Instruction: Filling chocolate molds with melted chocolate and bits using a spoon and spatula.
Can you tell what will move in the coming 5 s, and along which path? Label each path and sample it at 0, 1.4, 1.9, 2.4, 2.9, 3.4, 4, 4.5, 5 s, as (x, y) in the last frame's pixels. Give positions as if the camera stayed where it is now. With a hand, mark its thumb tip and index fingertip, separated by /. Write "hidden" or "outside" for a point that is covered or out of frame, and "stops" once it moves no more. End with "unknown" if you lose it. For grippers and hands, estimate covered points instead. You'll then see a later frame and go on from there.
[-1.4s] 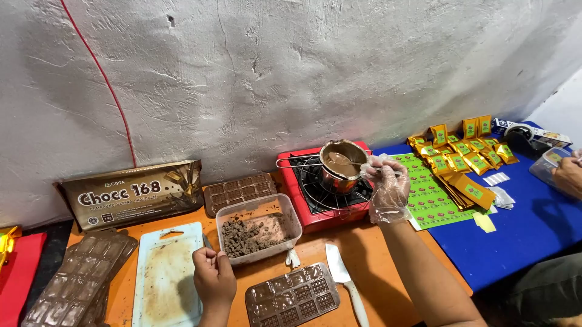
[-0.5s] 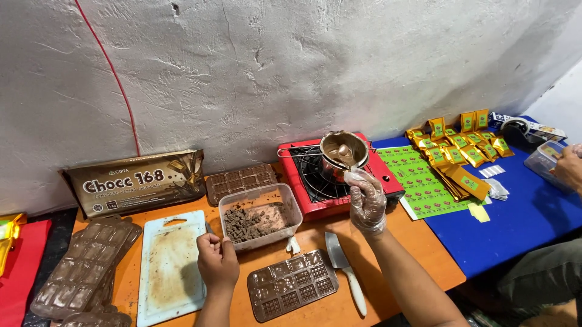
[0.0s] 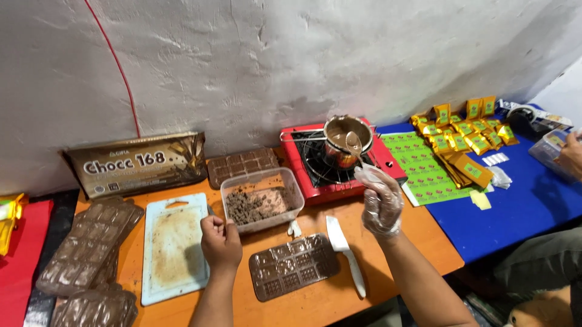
metal spoon: (357, 154) (324, 259) (322, 261) (324, 256) (324, 257) (329, 255) (334, 250) (328, 245) (323, 245)
right hand: (371, 189)/(364, 180) (348, 264)/(347, 264) (344, 266)/(344, 266) (352, 259)/(349, 259) (353, 252)/(351, 253) (357, 250)/(355, 251) (358, 248)/(356, 249) (353, 243)/(351, 245) (345, 245)/(344, 246)

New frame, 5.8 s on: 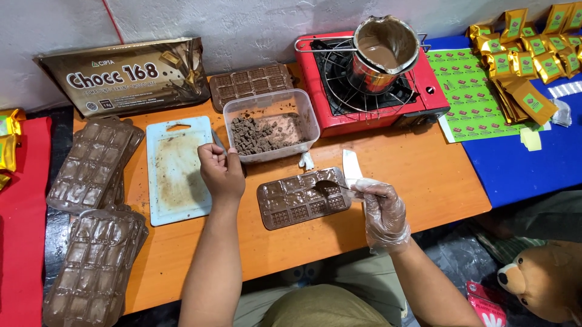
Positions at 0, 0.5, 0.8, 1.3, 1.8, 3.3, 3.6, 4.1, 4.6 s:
metal spoon: (340, 187) (341, 189) (343, 191) (343, 189) (311, 208) (346, 203) (347, 199) (350, 208) (347, 210)
right hand: (369, 189)/(367, 191) (367, 189)/(365, 191) (371, 192)/(368, 191) (378, 198)/(375, 199) (330, 231)/(319, 231) (358, 215)/(362, 216) (360, 211)/(367, 214) (366, 219)/(372, 221) (362, 229)/(365, 230)

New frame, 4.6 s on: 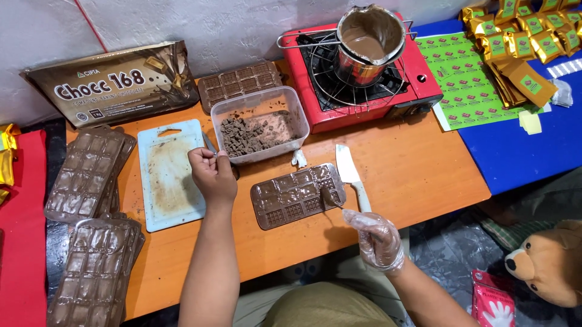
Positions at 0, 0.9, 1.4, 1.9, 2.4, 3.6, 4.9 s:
metal spoon: (336, 205) (341, 196) (340, 194) (339, 192) (341, 190) (409, 19) (371, 19)
right hand: (352, 224)/(355, 225) (349, 215)/(356, 215) (351, 211)/(353, 209) (352, 205)/(357, 207) (359, 201)/(363, 205) (448, 8)/(432, 11) outside

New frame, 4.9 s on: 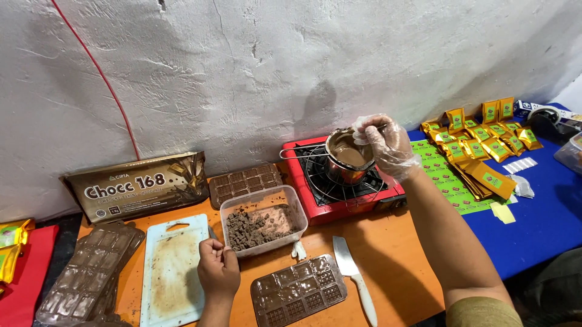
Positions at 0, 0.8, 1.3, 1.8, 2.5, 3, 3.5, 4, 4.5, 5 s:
metal spoon: (353, 141) (350, 145) (363, 150) (363, 154) (380, 164) (360, 276) (345, 281) (343, 280) (339, 281) (344, 279)
right hand: (368, 128)/(365, 127) (362, 138)/(355, 131) (388, 137)/(387, 138) (390, 145)/(387, 148) (427, 159)/(420, 164) (400, 271)/(396, 273) (381, 289)/(375, 291) (376, 293)/(371, 292) (368, 295)/(363, 296) (372, 297)/(365, 295)

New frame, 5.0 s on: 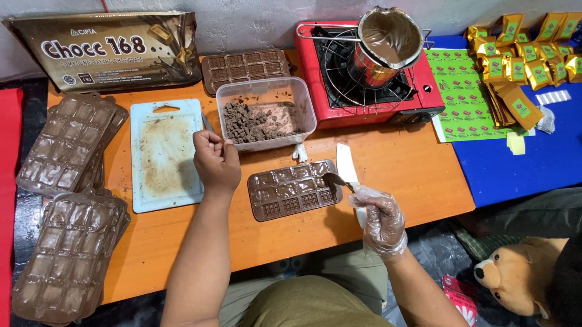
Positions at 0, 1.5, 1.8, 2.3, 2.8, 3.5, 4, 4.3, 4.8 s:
right hand: (372, 203)/(364, 200) (368, 211)/(365, 210) (369, 215)/(362, 214) (369, 218)/(366, 219) (377, 206)/(372, 208) (367, 209)/(366, 209) (372, 212)/(369, 211) (372, 209)/(368, 207) (383, 207)/(376, 205)

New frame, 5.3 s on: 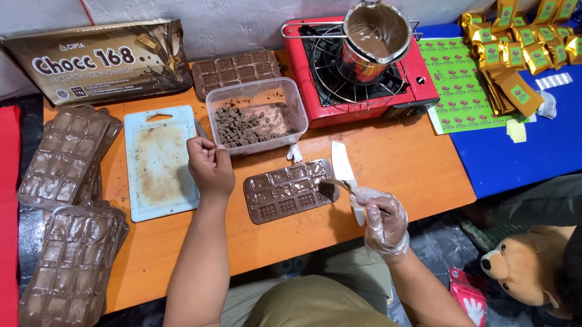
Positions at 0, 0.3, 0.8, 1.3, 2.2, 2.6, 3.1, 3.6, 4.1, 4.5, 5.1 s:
metal spoon: (344, 186) (348, 187) (357, 175) (437, 33) (387, 35) (391, 36) (415, 33) (350, 180) (347, 188) (349, 191) (337, 199)
right hand: (370, 203)/(364, 203) (376, 202)/(369, 202) (398, 162)/(390, 173) (502, 29)/(476, 35) (427, 0)/(422, 5) (440, 14)/(436, 18) (459, 27)/(462, 43) (397, 178)/(382, 185) (359, 211)/(355, 204) (369, 215)/(361, 208) (364, 221)/(357, 214)

